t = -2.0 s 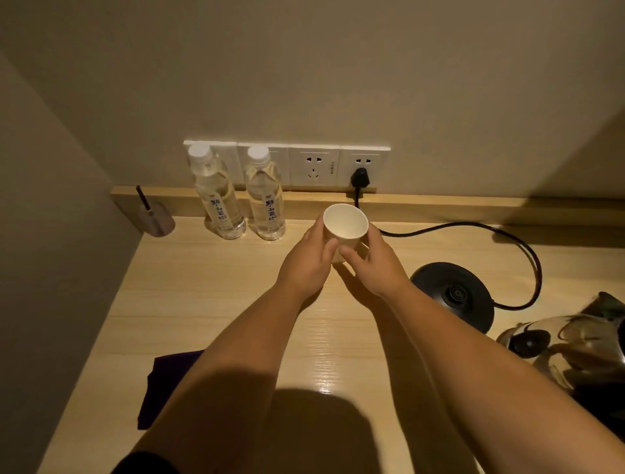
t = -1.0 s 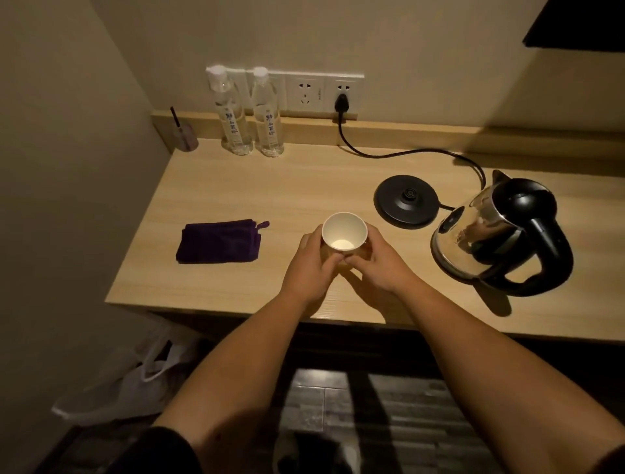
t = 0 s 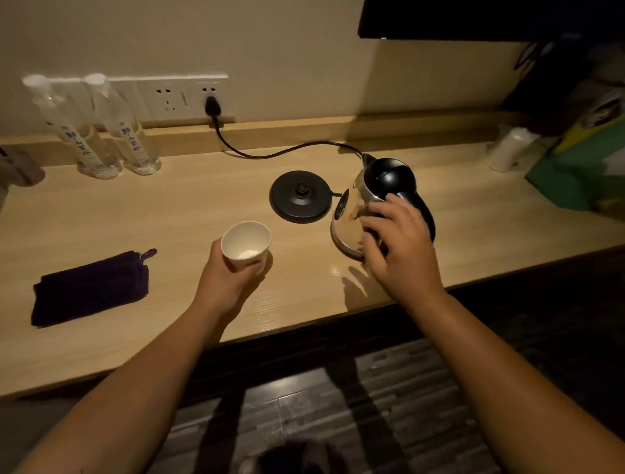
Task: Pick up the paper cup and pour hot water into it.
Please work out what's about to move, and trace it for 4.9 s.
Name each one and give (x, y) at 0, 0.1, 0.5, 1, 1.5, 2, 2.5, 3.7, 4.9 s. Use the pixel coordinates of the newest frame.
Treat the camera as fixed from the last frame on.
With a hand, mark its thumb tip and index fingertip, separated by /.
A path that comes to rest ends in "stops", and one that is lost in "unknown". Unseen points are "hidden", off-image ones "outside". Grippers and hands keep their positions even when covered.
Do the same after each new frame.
steel electric kettle with black handle: (376, 207) (376, 207) (374, 208) (336, 217) (328, 237) (340, 228) (345, 222) (352, 214) (355, 213)
right hand: (366, 234)/(363, 216) (394, 221)/(404, 193) (394, 217)/(410, 213) (362, 212)/(373, 191) (305, 221)/(306, 191) (287, 207)/(292, 182) (279, 205)/(289, 181) (273, 201)/(286, 177) (272, 199)/(285, 177)

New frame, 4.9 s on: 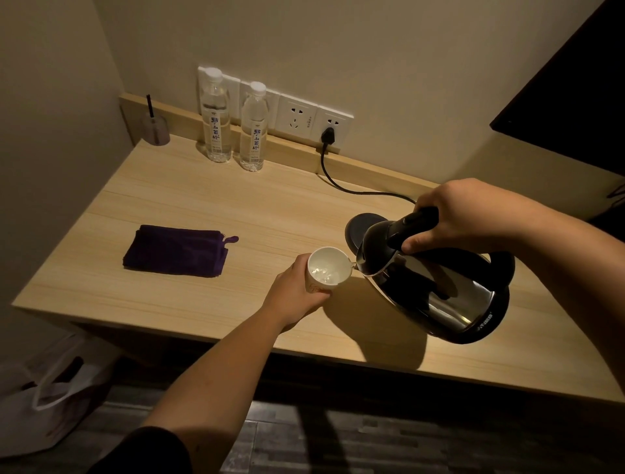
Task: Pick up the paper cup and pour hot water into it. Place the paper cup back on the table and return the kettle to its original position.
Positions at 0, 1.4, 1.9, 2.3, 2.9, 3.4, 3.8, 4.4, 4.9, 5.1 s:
white paper cup: (328, 270) (326, 271) (328, 272) (323, 261) (303, 182) (305, 174) stops
steel electric kettle with black handle: (435, 277) (457, 300) (457, 300) (457, 300) (457, 300) (457, 300) (457, 300) (457, 300) (457, 300) (447, 293)
left hand: (331, 295)/(316, 256) (338, 292)/(319, 256) (336, 294)/(323, 251) (332, 278)/(319, 248) (303, 196)/(300, 170) (302, 184)/(299, 161) (302, 187)/(295, 162) (310, 275)/(301, 249) stops
right hand: (398, 242)/(412, 227) (519, 316)/(555, 306) (343, 296)/(364, 261) (313, 277)/(331, 245) (296, 193)/(311, 169) (297, 186)/(313, 162) (305, 192)/(325, 161) (371, 304)/(368, 285) (517, 304)/(529, 284) (500, 315)/(523, 305)

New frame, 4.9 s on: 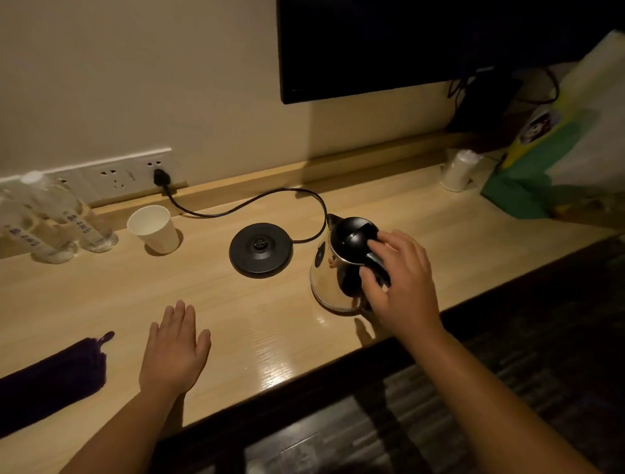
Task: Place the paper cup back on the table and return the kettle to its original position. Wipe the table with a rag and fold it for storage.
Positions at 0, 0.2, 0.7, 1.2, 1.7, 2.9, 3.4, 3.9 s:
steel electric kettle with black handle: (346, 264) (346, 264) (344, 262) (287, 221) (271, 222) stops
left hand: (204, 327)/(187, 305) (204, 327)/(187, 305) (203, 327)/(186, 305) (203, 327)/(186, 303) (202, 327)/(185, 302) (192, 326)/(172, 299) (73, 398)/(29, 377) outside
right hand: (364, 267)/(369, 241) (366, 279)/(387, 254) (363, 273)/(377, 261) (294, 224)/(309, 213) (265, 220)/(281, 210) (247, 297)/(251, 257) (163, 353)/(168, 308) outside/(9, 412)

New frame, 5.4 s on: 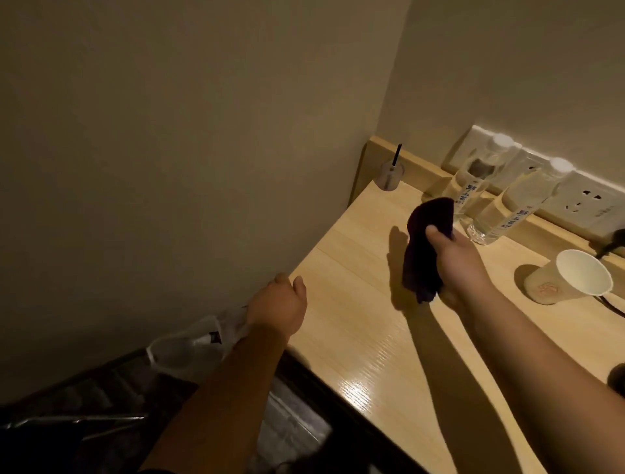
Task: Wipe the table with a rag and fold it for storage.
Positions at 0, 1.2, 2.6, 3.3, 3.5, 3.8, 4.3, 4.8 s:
purple rag: (426, 248) (356, 386) (426, 432) (476, 275) (483, 345) outside (609, 433) (549, 359)
right hand: (428, 226)/(420, 225) (363, 398)/(347, 386) (452, 459)/(420, 422) (456, 288)/(461, 262) (461, 365)/(461, 330) outside/(449, 464) outside (526, 370)/(533, 338)

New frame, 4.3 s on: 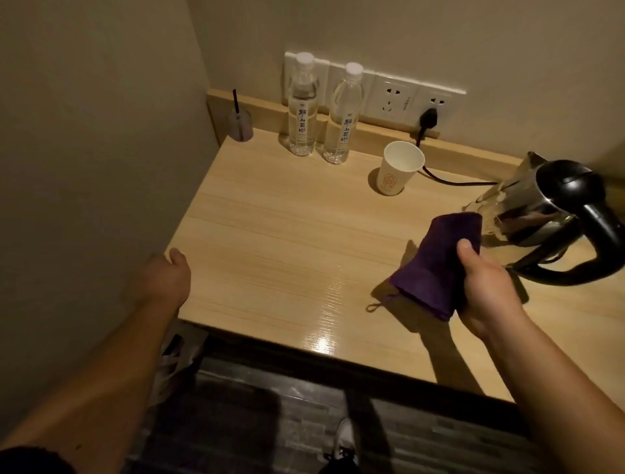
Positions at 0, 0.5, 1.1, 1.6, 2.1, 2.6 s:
purple rag: (439, 266) (407, 236) (382, 406) outside (331, 453) (316, 213)
left hand: (173, 247)/(161, 265) (171, 248)/(156, 264) (172, 250)/(155, 261) outside/(326, 430) (290, 424)/(297, 389) (256, 230)/(270, 222)
right hand: (460, 237)/(443, 236) (389, 250)/(390, 223) (376, 432)/(375, 387) outside outside/(372, 450) (361, 234)/(357, 225)

